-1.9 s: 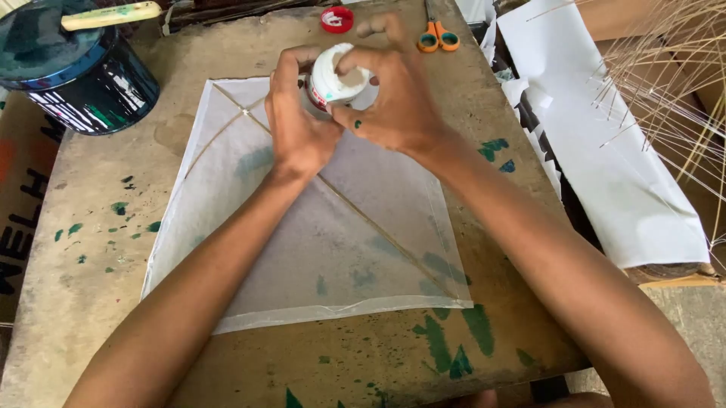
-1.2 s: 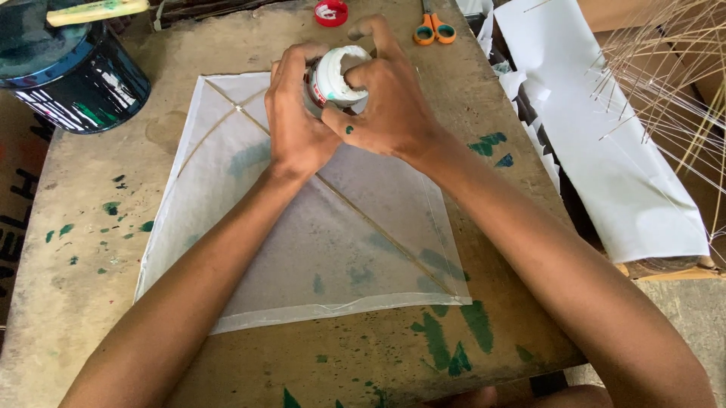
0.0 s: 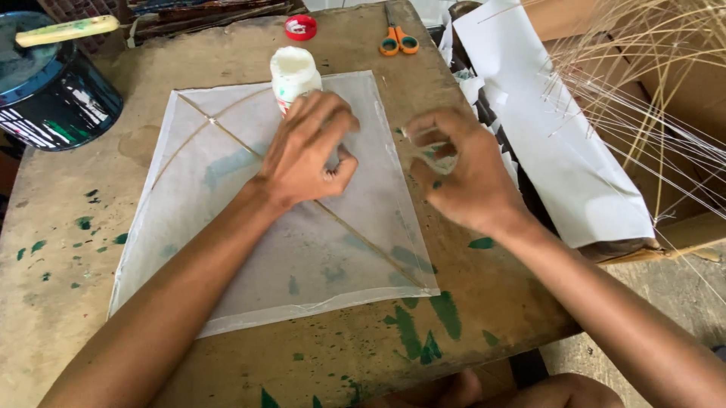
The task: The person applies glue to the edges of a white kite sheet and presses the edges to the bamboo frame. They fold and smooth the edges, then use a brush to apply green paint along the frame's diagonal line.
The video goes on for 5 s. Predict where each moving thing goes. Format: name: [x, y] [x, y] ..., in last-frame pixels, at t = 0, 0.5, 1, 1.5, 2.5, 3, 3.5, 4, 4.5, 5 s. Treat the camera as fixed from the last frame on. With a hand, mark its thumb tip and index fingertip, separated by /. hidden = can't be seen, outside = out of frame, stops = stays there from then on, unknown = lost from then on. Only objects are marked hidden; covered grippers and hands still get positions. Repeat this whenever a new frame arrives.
white FOX glue jar: [296, 82] [296, 82] [296, 82] [296, 82] [296, 82] [296, 82] [296, 82] [296, 82] [296, 82] [295, 98]
left hand: [338, 148]/[349, 132] [354, 169]/[376, 160] [360, 174]/[379, 164] [358, 174]/[377, 166] [355, 174]/[379, 168] [358, 174]/[378, 163] [354, 172]/[379, 163] [357, 167]/[379, 156] [308, 133]/[261, 105] [319, 124]/[279, 92]
right hand: [419, 169]/[408, 138] [426, 187]/[404, 167] [435, 190]/[402, 176] [430, 197]/[397, 180] [447, 227]/[401, 201] [454, 240]/[409, 219] [446, 243]/[410, 232] [464, 234]/[418, 220] [336, 124]/[331, 76] [296, 128]/[287, 89]

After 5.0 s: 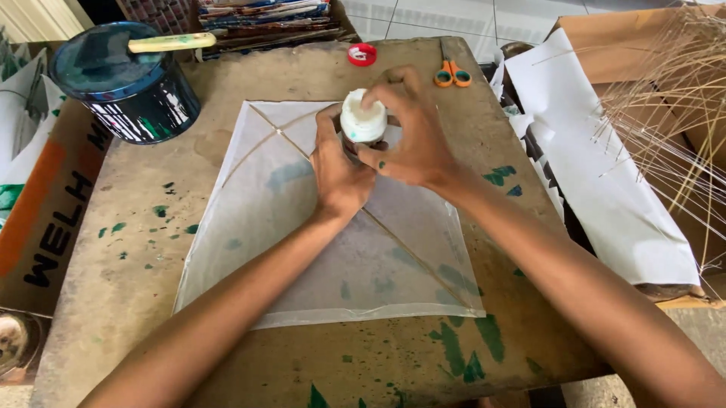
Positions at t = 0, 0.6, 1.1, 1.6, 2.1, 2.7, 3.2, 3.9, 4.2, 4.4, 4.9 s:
white FOX glue jar: [363, 120] [381, 133] [383, 134] [372, 129] [374, 135] stops
left hand: [384, 145]/[351, 113] [385, 155]/[376, 115] [391, 152]/[379, 114] [386, 155]/[365, 114] [395, 166]/[353, 108] [443, 222]/[443, 208] [436, 218]/[436, 225] stops
right hand: [365, 147]/[364, 113] [381, 162]/[390, 157] [383, 164]/[393, 161] [390, 132]/[394, 87] [477, 167]/[457, 140] [514, 286]/[469, 255] [510, 282]/[469, 254] [540, 304]/[469, 273] [543, 322]/[471, 290] [520, 322]/[475, 303] [523, 309]/[491, 308]

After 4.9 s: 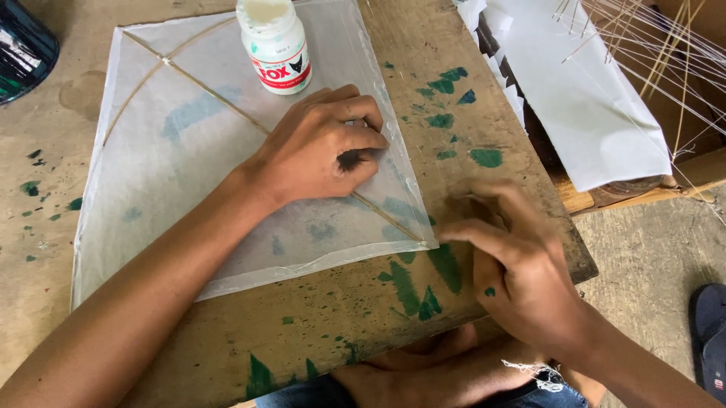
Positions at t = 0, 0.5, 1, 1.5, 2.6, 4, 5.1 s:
white FOX glue jar: [275, 45] [275, 45] [275, 45] [275, 45] [275, 45] [281, 5] outside
left hand: [373, 144]/[377, 153] [373, 144]/[379, 153] [374, 145]/[381, 151] [372, 143]/[378, 153] [375, 143]/[378, 152] [287, 53]/[263, 12] outside
right hand: [479, 233]/[442, 237] [477, 231]/[436, 229] [468, 230]/[428, 232] [459, 223]/[433, 228] [473, 226]/[430, 234] [303, 61]/outside outside

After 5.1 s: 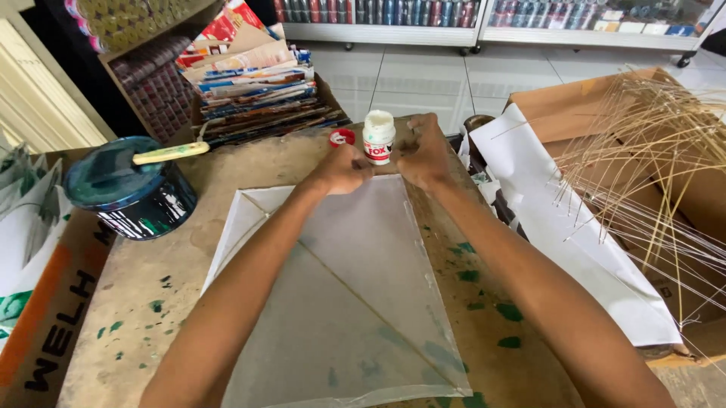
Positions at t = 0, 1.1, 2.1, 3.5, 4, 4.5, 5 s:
white kite with bamboo frame: [328, 278] [329, 278] [329, 271] [329, 278] [338, 307] [282, 347] [275, 355]
left hand: [372, 173]/[372, 174] [379, 171]/[369, 170] [381, 171]/[369, 169] [366, 154]/[361, 154] [300, 176]/[307, 181] [241, 227]/[236, 194] [233, 243]/[233, 200]
right hand: [399, 157]/[410, 128] [396, 167]/[403, 138] [400, 174]/[403, 130] [381, 205]/[399, 154] [356, 216]/[362, 151] [274, 243]/[259, 175] [332, 263]/[302, 190]

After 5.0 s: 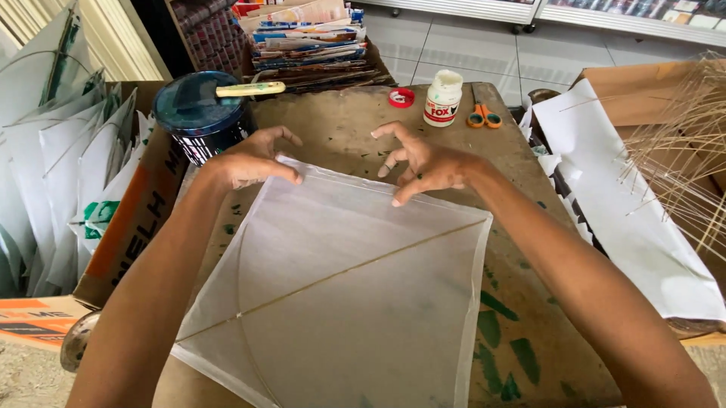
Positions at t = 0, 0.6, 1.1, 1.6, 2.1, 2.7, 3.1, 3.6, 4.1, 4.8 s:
white kite with bamboo frame: [340, 279] [330, 270] [305, 280] [313, 278] [310, 278] [308, 280] [308, 279] [307, 279] [307, 277] [313, 279]
left hand: [299, 180]/[299, 142] [335, 189]/[345, 164] [300, 199]/[310, 181] [363, 207]/[359, 176] [398, 207]/[392, 181] [403, 212]/[397, 191] [401, 210]/[399, 195] [401, 211]/[401, 196] [402, 210]/[399, 203] [388, 209]/[388, 192]
right hand: [396, 206]/[373, 136] [381, 197]/[363, 125] [376, 203]/[355, 138] [387, 202]/[370, 143] [425, 200]/[406, 148] [439, 200]/[416, 151] [438, 197]/[420, 154] [438, 199]/[417, 164] [439, 200]/[414, 163] [433, 207]/[407, 161]

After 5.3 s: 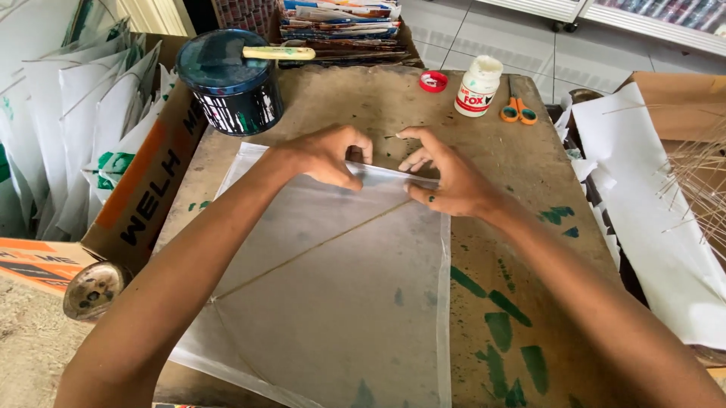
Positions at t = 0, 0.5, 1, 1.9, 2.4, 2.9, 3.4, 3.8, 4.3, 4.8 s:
left hand: [356, 185]/[367, 169] [317, 184]/[327, 167] [284, 176]/[292, 159] [249, 166]/[261, 147] [249, 163]/[259, 149] [254, 160]/[261, 145] [250, 160]/[259, 148] [245, 160]/[255, 150] [252, 164]/[261, 153] [299, 170]/[306, 159]
right hand: [411, 193]/[400, 136] [387, 186]/[369, 136] [336, 181]/[318, 127] [297, 170]/[272, 120] [288, 170]/[258, 122] [270, 163]/[250, 122] [265, 161]/[248, 119] [271, 165]/[250, 121] [307, 167]/[285, 125] [352, 174]/[334, 132]

